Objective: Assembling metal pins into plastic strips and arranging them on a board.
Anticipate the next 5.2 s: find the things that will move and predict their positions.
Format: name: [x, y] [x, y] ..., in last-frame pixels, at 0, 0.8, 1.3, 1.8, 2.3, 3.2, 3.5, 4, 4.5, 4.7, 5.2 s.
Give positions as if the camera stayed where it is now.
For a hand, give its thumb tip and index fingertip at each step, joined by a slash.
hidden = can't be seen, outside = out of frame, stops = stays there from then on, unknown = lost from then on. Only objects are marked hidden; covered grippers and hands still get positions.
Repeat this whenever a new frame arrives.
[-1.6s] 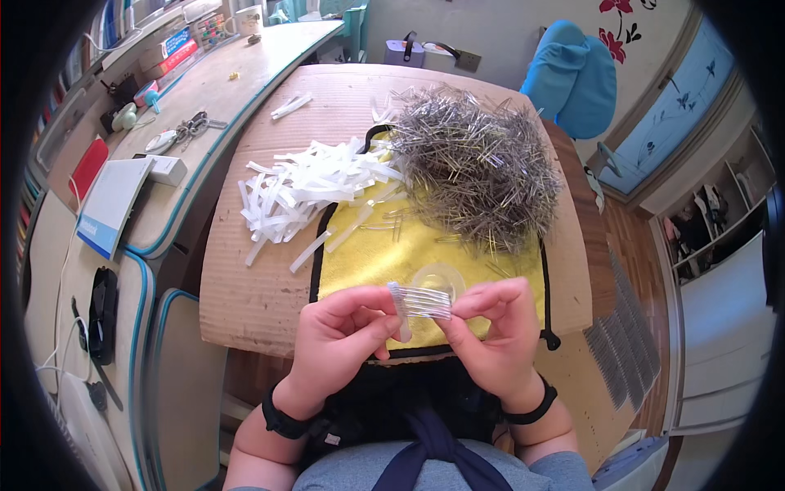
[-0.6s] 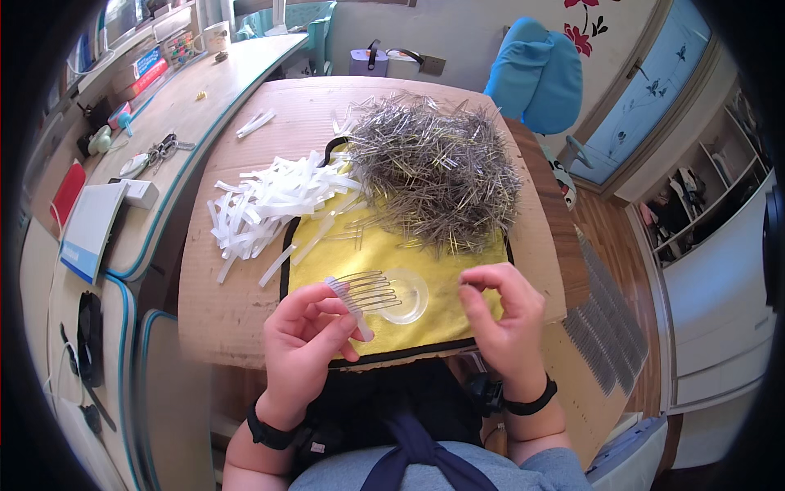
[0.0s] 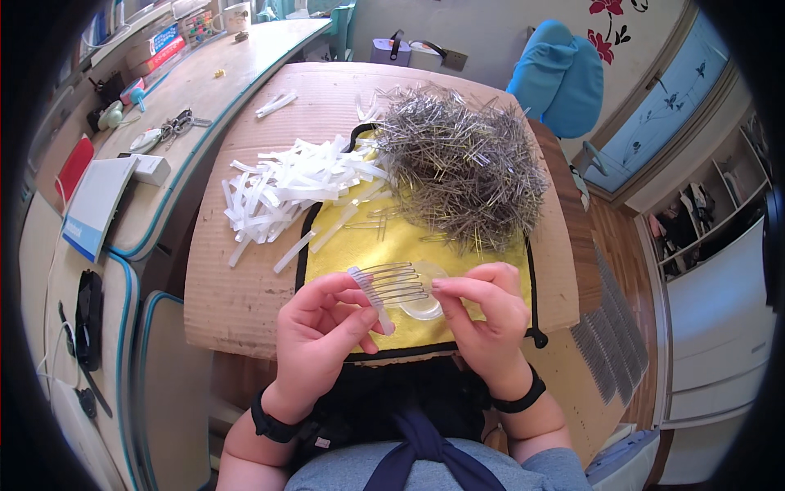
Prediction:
U-shaped metal pin: [423, 288] [406, 317] hidden hidden hidden hidden hidden hidden hidden hidden hidden
U-shaped metal pin: hidden hidden hidden hidden [482, 290] [422, 298] [417, 320] [410, 320] [409, 324] hidden hidden
left hand: [368, 314]/[365, 277] [376, 321]/[373, 289] [371, 320]/[371, 294] [369, 317]/[368, 290] [367, 314]/[366, 286] [365, 320]/[360, 288] [370, 318]/[365, 283] [376, 319]/[375, 293] [372, 319]/[372, 296] [372, 318]/[371, 292] [366, 318]/[365, 291]
right hand: [444, 293]/[448, 284] [425, 322]/[445, 316] [449, 318]/[468, 285] [501, 240]/[502, 234] [508, 293]/[504, 285] [440, 308]/[439, 299] [438, 319]/[461, 312] [430, 325]/[450, 315] [426, 331]/[452, 318] [452, 321]/[470, 300] [524, 262]/[519, 248]

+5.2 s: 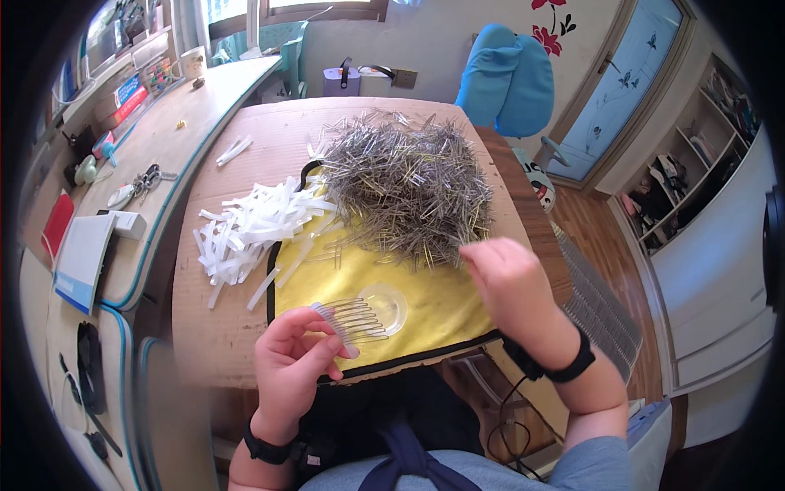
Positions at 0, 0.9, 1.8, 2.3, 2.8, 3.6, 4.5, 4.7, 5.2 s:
U-shaped metal pin: hidden [374, 315] [368, 340] [369, 340] hidden hidden hidden hidden hidden
U-shaped metal pin: hidden hidden hidden hidden [449, 292] [380, 321] [387, 326] [378, 317] [385, 322]
left hand: [332, 341]/[328, 316] [327, 336]/[316, 304] [335, 339]/[324, 310] [337, 337]/[330, 314] [323, 334]/[309, 306] stops
right hand: [479, 268]/[471, 256] [394, 318]/[389, 310] [386, 342]/[402, 333] [386, 345]/[410, 329] [462, 293]/[465, 288] [401, 321]/[401, 312] [406, 328]/[417, 320] [400, 320]/[395, 309] [407, 322]/[404, 313]

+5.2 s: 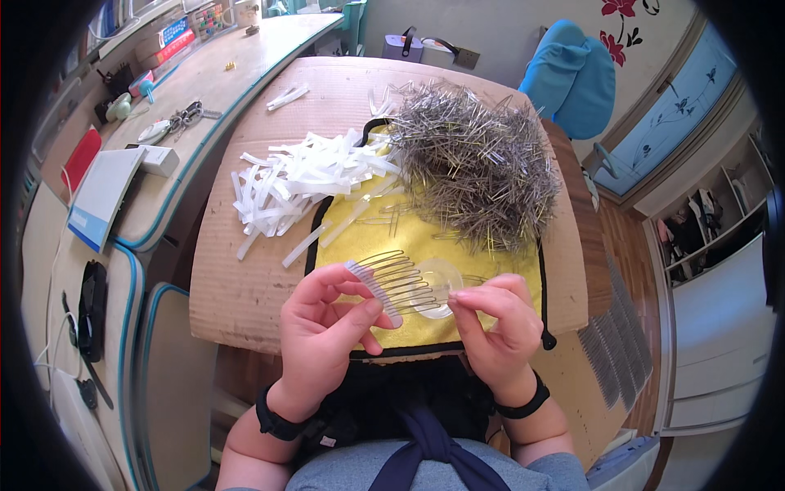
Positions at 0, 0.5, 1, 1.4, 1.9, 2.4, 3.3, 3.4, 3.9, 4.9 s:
white plastic strip with metal pins: [375, 292] [379, 296] [387, 299] [396, 309] [435, 349] [441, 364] [609, 406] [606, 402] [610, 397] hidden
white plastic strip: [303, 247] [303, 247] [303, 247] [303, 247] [303, 247] [303, 247] hidden hidden hidden [379, 332]
U-shaped metal pin: [435, 302] [418, 324] [414, 323] hidden hidden hidden hidden hidden hidden hidden
left hand: [373, 305]/[361, 269] [375, 308]/[365, 275] [383, 312]/[380, 284] [389, 321]/[386, 288] [418, 354]/[424, 318] [426, 375]/[439, 348] [248, 249]/[250, 230] [228, 244]/[228, 229] [191, 248]/[192, 218] [371, 324]/[375, 298]
right hand: [456, 305]/[460, 296] [439, 331]/[460, 325] [431, 337]/[464, 304] [392, 380]/[484, 251] [456, 447]/[485, 265] [432, 411]/[441, 319] [601, 412]/[619, 395] [597, 412]/[611, 394] [602, 412]/[619, 391] [516, 305]/[510, 289]

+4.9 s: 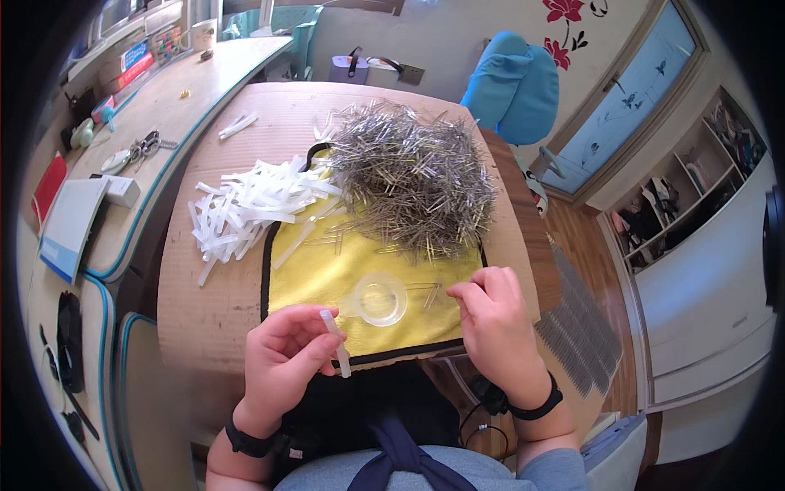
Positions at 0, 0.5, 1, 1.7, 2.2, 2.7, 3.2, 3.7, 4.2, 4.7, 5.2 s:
white plastic strip: [336, 342] [349, 337] [352, 333] [362, 342] [362, 339] [355, 334] [352, 339] [350, 335] [350, 334] [350, 334] [358, 339]
U-shaped metal pin: [435, 292] [411, 297] [376, 299] [377, 315] [377, 318] [374, 304] [370, 312] [368, 305] hidden hidden hidden
U-shaped metal pin: hidden hidden hidden hidden hidden hidden hidden [445, 293] [389, 292] [398, 294] [373, 318]
left hand: [329, 337]/[330, 312] [339, 331]/[344, 305] [342, 327]/[346, 301] [356, 334]/[359, 315] [357, 332]/[360, 318] [342, 327]/[345, 307] [341, 334]/[343, 309] [338, 330]/[340, 305] [339, 330]/[339, 304] [340, 327]/[343, 305] [351, 333]/[353, 317]
right hand: [466, 307]/[458, 293] [425, 301]/[428, 291] [400, 307]/[396, 296] [394, 322]/[416, 313] [397, 323]/[429, 310] [472, 278]/[475, 267] [457, 293]/[455, 279] [474, 302]/[463, 290] [410, 298]/[411, 288] [416, 299]/[425, 294] [392, 324]/[413, 314]

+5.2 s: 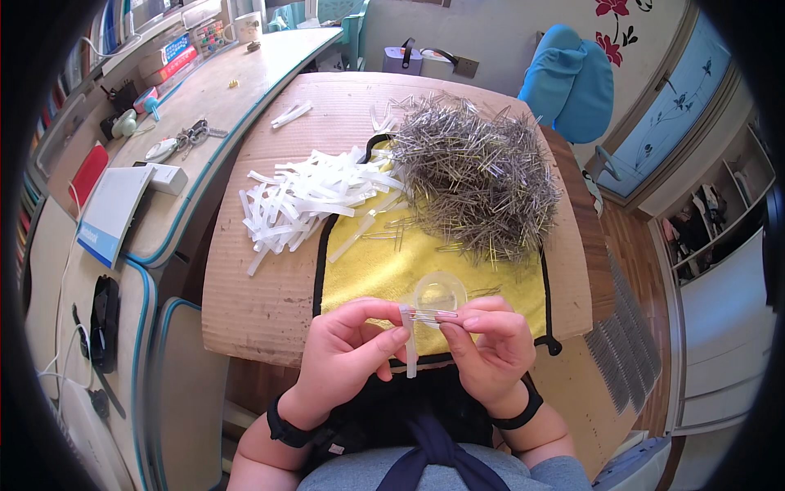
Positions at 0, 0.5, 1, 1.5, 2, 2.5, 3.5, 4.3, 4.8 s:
white plastic strip: [410, 340] [402, 334] [398, 337] [399, 332] [400, 329] [406, 336] [398, 335] [400, 327] [399, 326]
U-shaped metal pin: hidden hidden [489, 291] [460, 295] [454, 294] [423, 322] hidden hidden hidden
U-shaped metal pin: hidden hidden hidden hidden hidden hidden [487, 299] [448, 292] [456, 297]
left hand: [402, 333]/[406, 317] [397, 330]/[401, 309] [390, 331]/[393, 308] [387, 328]/[392, 303] [389, 330]/[391, 300] [401, 334]/[402, 314] [387, 332]/[391, 308] [390, 329]/[390, 301] [390, 329]/[389, 295]
right hand: [446, 326]/[469, 318] [508, 293]/[515, 281] [518, 297]/[514, 287] [483, 302]/[493, 290] [474, 299]/[481, 292] [441, 330]/[464, 322] [509, 306]/[506, 294] [471, 299]/[471, 289] [474, 302]/[485, 299]

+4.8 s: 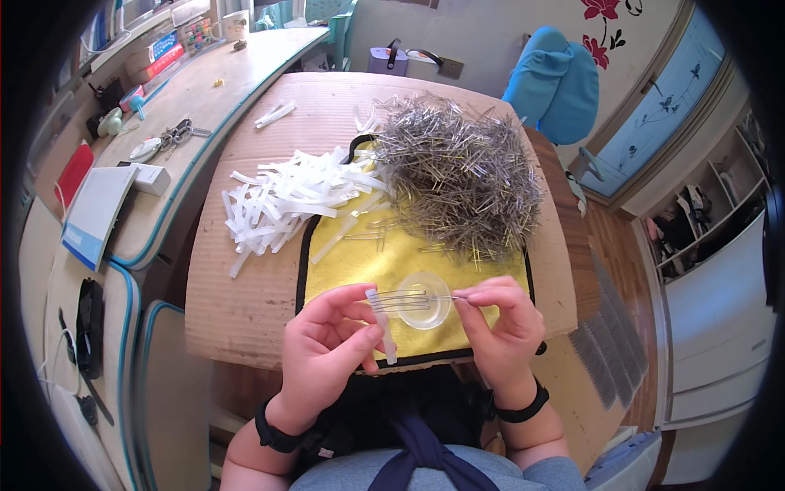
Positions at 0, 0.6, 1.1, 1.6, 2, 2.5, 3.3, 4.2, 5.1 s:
U-shaped metal pin: [440, 297] [409, 321] [408, 323] [408, 326] hidden hidden hidden hidden hidden
U-shaped metal pin: hidden hidden hidden hidden hidden hidden [490, 296] [438, 299] [406, 324]
right hand: [458, 302]/[470, 298] [428, 329]/[453, 324] [427, 330]/[452, 324] [429, 332]/[456, 326] [483, 321]/[497, 283] [520, 218]/[518, 211] [500, 303]/[505, 289] [455, 305]/[468, 301] [426, 333]/[453, 327]

